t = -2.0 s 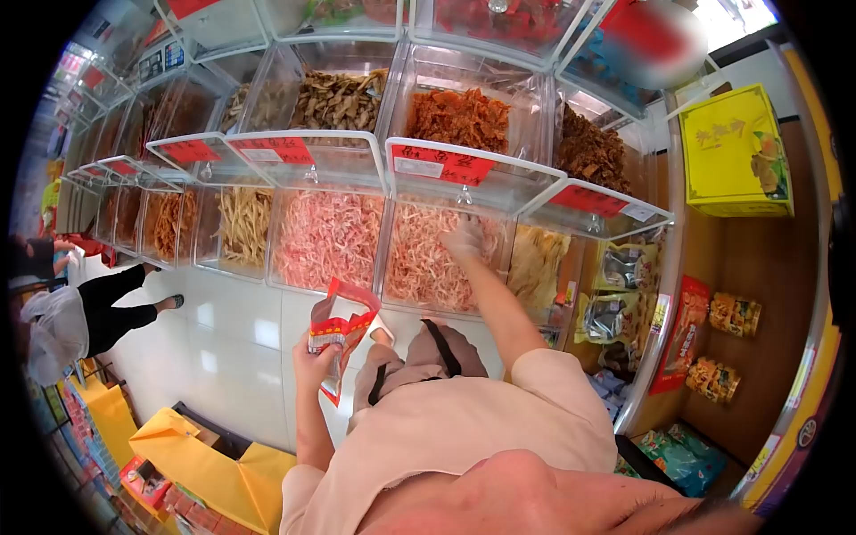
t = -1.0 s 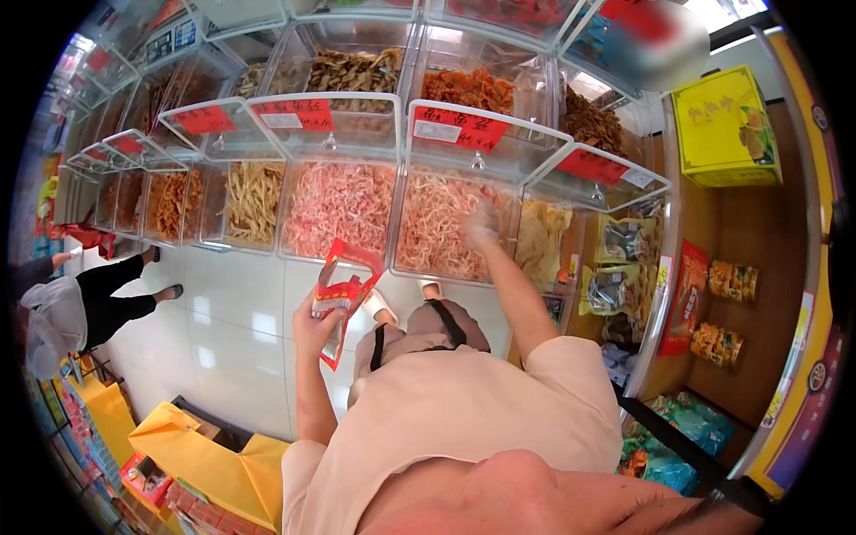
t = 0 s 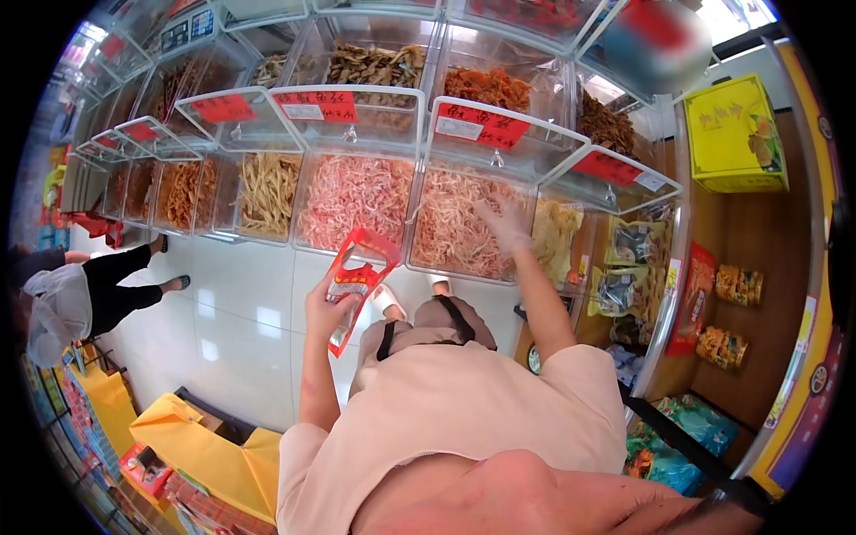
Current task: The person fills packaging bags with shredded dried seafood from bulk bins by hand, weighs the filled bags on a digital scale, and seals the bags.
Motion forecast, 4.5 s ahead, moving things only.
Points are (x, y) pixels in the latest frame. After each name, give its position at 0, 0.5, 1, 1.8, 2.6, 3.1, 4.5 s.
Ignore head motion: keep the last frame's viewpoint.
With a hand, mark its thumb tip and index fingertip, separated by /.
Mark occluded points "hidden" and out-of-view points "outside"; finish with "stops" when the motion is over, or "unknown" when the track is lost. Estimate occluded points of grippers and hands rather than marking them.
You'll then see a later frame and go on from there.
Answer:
red packaging bag: (357, 284) (360, 284) (348, 261) (390, 236) (380, 238) (378, 227) (416, 231)
left hand: (355, 298)/(343, 268) (359, 298)/(343, 268) (389, 260)/(369, 229) (428, 247)/(427, 204) (437, 252)/(434, 203) (436, 247)/(435, 201) (451, 245)/(443, 203)
right hand: (475, 213)/(491, 189) (429, 229)/(452, 191) (454, 229)/(458, 203) (440, 232)/(429, 224) (442, 230)/(441, 220) (435, 245)/(434, 236) (464, 223)/(454, 209)

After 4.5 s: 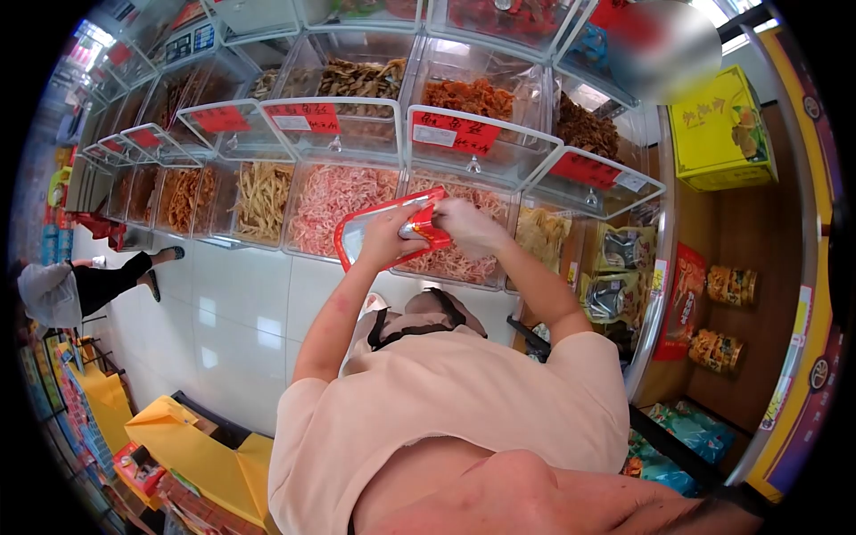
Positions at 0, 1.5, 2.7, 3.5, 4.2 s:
red packaging bag: (391, 233) (419, 240) (364, 256) (370, 252) (375, 241)
left hand: (424, 246)/(417, 206) (426, 261)/(413, 208) (366, 275)/(349, 249) (372, 272)/(355, 241) (374, 264)/(354, 235)
right hand: (438, 225)/(430, 212) (436, 233)/(433, 228) (432, 245)/(428, 232) (448, 254)/(451, 210) (462, 232)/(461, 203)

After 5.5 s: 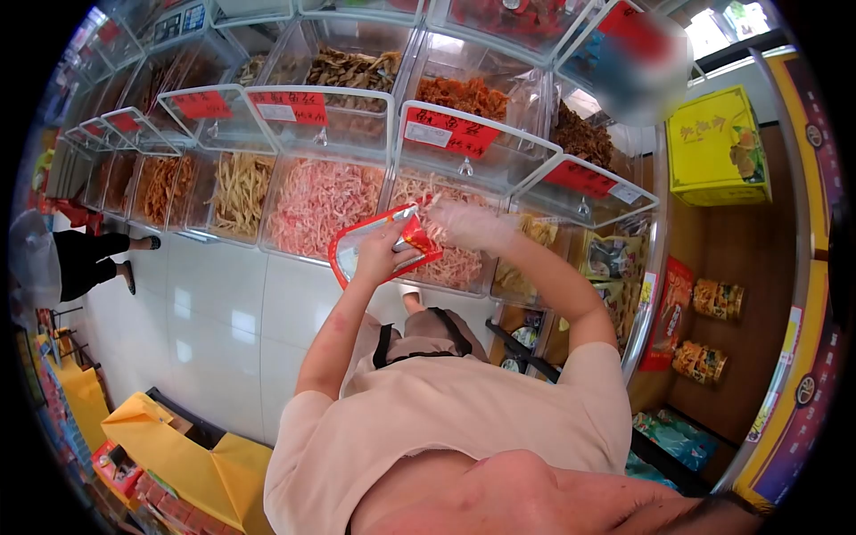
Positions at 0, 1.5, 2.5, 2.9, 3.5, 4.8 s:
red packaging bag: (385, 246) (389, 207) (373, 230) (375, 224) (409, 213) (151, 303)
handful of shredded dried seafood: (429, 209) (404, 195) hidden hidden hidden hidden
handful of shredded dried seafood: hidden hidden hidden (477, 217) (513, 184) hidden
left hand: (417, 254)/(406, 219) (420, 267)/(399, 216) (367, 268)/(335, 229) (366, 262)/(338, 225) (383, 248)/(369, 208) (174, 328)/(156, 298)
right hand: (449, 235)/(432, 212) (425, 221)/(410, 209) (467, 237)/(468, 221) (473, 225)/(467, 213) (509, 196)/(505, 171) (145, 315)/(115, 276)

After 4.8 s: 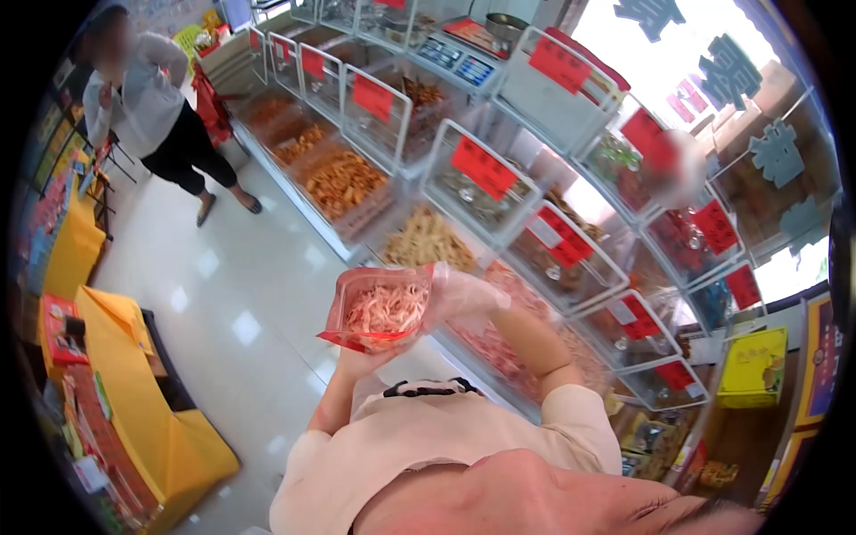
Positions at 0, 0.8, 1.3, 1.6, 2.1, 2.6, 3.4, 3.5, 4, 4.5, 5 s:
red packaging bag: (380, 309) outside outside outside outside outside (321, 166) (337, 186) (468, 311) (538, 332) (560, 334)
left hand: (397, 352)/(380, 306) (249, 115)/(252, 110) (275, 86)/(278, 85) (258, 83)/(261, 81) (258, 78)/(261, 75) (244, 90)/(246, 87) (306, 213)/(319, 200) (320, 239)/(330, 224) (471, 340)/(477, 321) (548, 363)/(550, 347) (566, 361)/(568, 343)
right hand: (421, 330)/(396, 261) outside outside outside/(482, 1) outside outside (344, 127)/(340, 133) (367, 158)/(358, 161) (572, 399)/(580, 399) (603, 387)/(605, 382) (621, 375)/(622, 374)

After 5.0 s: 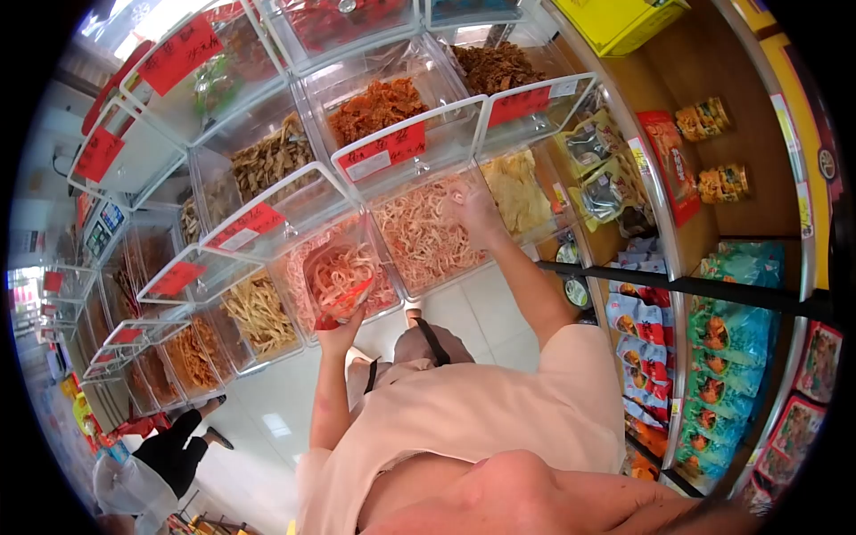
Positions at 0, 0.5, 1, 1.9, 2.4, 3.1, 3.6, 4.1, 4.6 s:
red packaging bag: (341, 281) (357, 277) (361, 266) (375, 224) (363, 262) (388, 237) (380, 242) (365, 264) (232, 397)
handful of shredded dried seafood: hidden (451, 214) (464, 202) (373, 212) (373, 224) (374, 239) (357, 259) hidden hidden
left hand: (364, 305)/(347, 291) (366, 312)/(321, 288) (360, 303)/(321, 278) (369, 270)/(338, 240) (373, 292)/(327, 259) (389, 279)/(352, 237) (386, 277)/(350, 238) (360, 307)/(322, 268) (268, 402)/(224, 381)
right hand: (447, 207)/(450, 200) (450, 215)/(448, 205) (460, 201)/(458, 192) (391, 207)/(389, 195) (419, 217)/(419, 212) (419, 252)/(407, 242) (383, 257)/(363, 236) (394, 293)/(371, 295) (202, 389)/(171, 373)

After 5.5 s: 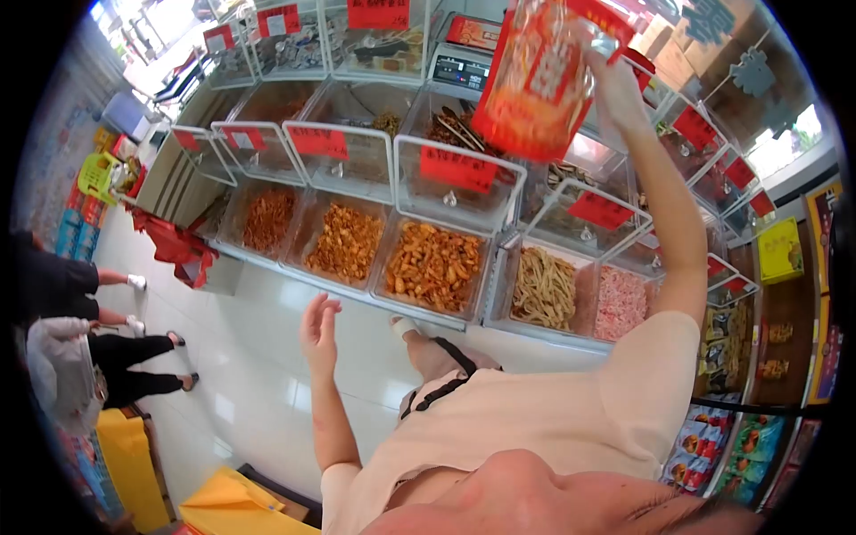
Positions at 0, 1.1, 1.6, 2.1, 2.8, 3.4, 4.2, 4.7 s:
red packaging bag: (542, 80) (473, 5) outside (414, 1) (215, 257) (169, 343) (172, 380) (167, 362)
left hand: (328, 309)/(324, 293) (247, 286)/(243, 283) (251, 293)/(248, 292) (318, 103)/(292, 77) (225, 272)/(214, 254) (159, 338)/(160, 328) (157, 373)/(163, 365) (160, 353)/(163, 350)
right hand: (586, 50)/(583, 60) outside outside outside (221, 233)/(207, 225) (153, 286)/(139, 266) (157, 336)/(142, 323) (157, 338)/(153, 332)

